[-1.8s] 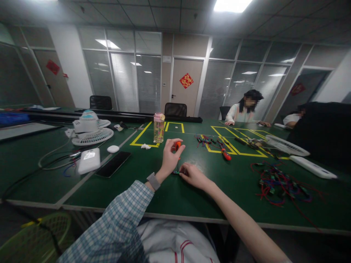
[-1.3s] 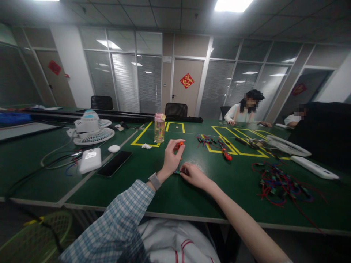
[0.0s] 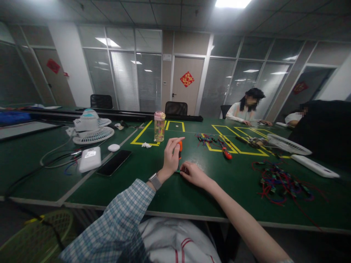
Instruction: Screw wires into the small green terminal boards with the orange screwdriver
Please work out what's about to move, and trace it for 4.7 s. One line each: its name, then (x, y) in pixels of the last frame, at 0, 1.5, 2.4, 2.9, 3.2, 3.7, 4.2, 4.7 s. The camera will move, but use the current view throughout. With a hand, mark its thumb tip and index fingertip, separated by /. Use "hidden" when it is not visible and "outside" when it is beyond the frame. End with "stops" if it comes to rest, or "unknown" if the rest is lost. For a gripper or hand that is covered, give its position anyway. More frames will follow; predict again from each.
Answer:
left hand: (178, 143)/(184, 139) (187, 147)/(186, 143) (181, 144)/(186, 139) (185, 146)/(187, 141) (180, 145)/(185, 139) (182, 144)/(183, 139) (185, 144)/(186, 140) (185, 145)/(188, 141)

